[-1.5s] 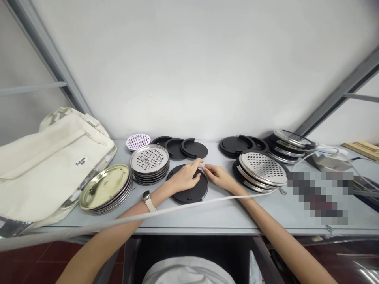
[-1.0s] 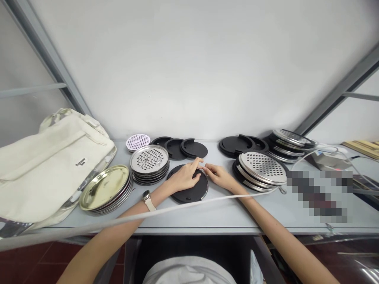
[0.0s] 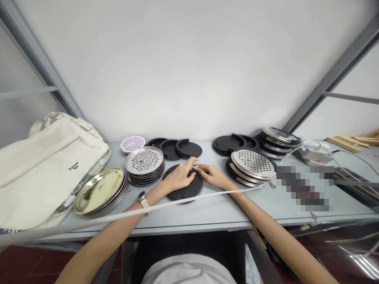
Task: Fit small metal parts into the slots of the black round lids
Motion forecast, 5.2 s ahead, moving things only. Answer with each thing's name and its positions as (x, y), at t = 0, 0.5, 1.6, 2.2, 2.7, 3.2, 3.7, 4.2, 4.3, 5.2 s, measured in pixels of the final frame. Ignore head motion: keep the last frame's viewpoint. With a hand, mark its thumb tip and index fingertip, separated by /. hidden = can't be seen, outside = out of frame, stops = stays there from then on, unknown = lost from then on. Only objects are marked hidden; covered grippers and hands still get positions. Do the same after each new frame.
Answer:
left hand: (193, 174)/(199, 162) (194, 174)/(198, 161) (196, 175)/(194, 176) (196, 174)/(196, 170) (196, 173)/(195, 171) (195, 174)/(197, 170) (195, 174)/(196, 166) (195, 174)/(195, 169) stops

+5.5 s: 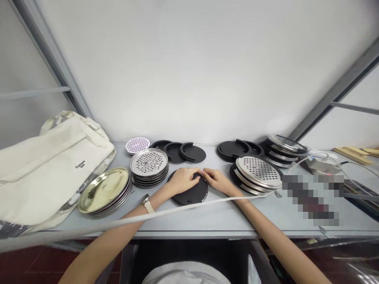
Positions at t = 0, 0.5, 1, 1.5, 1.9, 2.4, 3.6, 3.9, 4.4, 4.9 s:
right hand: (202, 172)/(207, 180) (203, 171)/(208, 178) (205, 169)/(210, 176) (203, 172)/(207, 179) (204, 173)/(210, 179) (203, 174)/(210, 180) (204, 176)/(210, 182) (203, 175)/(210, 182) (204, 175)/(201, 174) (204, 176)/(200, 174)

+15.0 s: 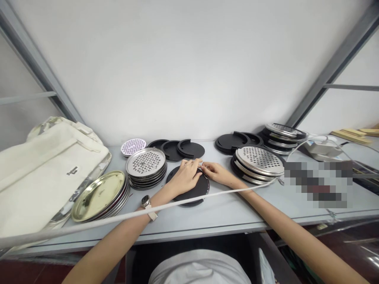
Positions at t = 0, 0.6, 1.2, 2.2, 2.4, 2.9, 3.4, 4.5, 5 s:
left hand: (201, 173)/(204, 165) (200, 173)/(205, 166) (200, 173)/(207, 165) (201, 176)/(199, 176) (200, 176)/(199, 173) (199, 173)/(202, 163) (199, 174)/(203, 164) (199, 174)/(204, 166) (200, 173)/(203, 170)

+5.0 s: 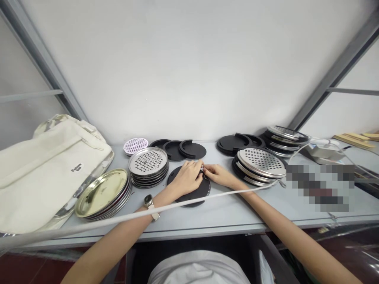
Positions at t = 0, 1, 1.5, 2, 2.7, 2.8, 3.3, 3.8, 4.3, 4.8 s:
left hand: (201, 173)/(204, 170) (201, 173)/(202, 174) (201, 173)/(203, 170) (200, 173)/(204, 171) (198, 173)/(204, 167) (197, 172)/(204, 167) (197, 170)/(194, 171) (202, 177)/(199, 176) (199, 174)/(203, 170) (199, 174)/(202, 168)
right hand: (202, 170)/(206, 177) (204, 170)/(207, 176) (203, 170)/(199, 173) (203, 170)/(199, 174) (203, 171)/(208, 177) (203, 172)/(209, 177) (203, 170)/(209, 176) (202, 171)/(210, 177) (202, 170)/(205, 177) (202, 170)/(204, 177)

